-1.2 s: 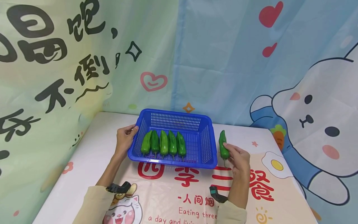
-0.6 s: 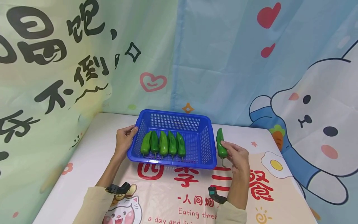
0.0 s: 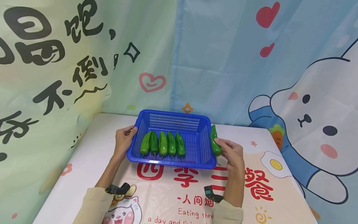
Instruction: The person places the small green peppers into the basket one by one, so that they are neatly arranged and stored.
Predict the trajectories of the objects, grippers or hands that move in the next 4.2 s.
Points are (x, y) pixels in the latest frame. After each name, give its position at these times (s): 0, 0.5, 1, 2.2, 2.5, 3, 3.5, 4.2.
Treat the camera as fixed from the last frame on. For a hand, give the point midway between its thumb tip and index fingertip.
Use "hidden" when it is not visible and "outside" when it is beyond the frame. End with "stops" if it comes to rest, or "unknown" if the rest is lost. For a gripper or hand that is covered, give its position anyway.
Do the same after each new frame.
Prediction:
small green pepper: (215, 141) (209, 139) (204, 137) (190, 136) (188, 138) (188, 142) stops
right hand: (221, 138) (215, 136) (210, 135) (196, 135) (194, 138) stops

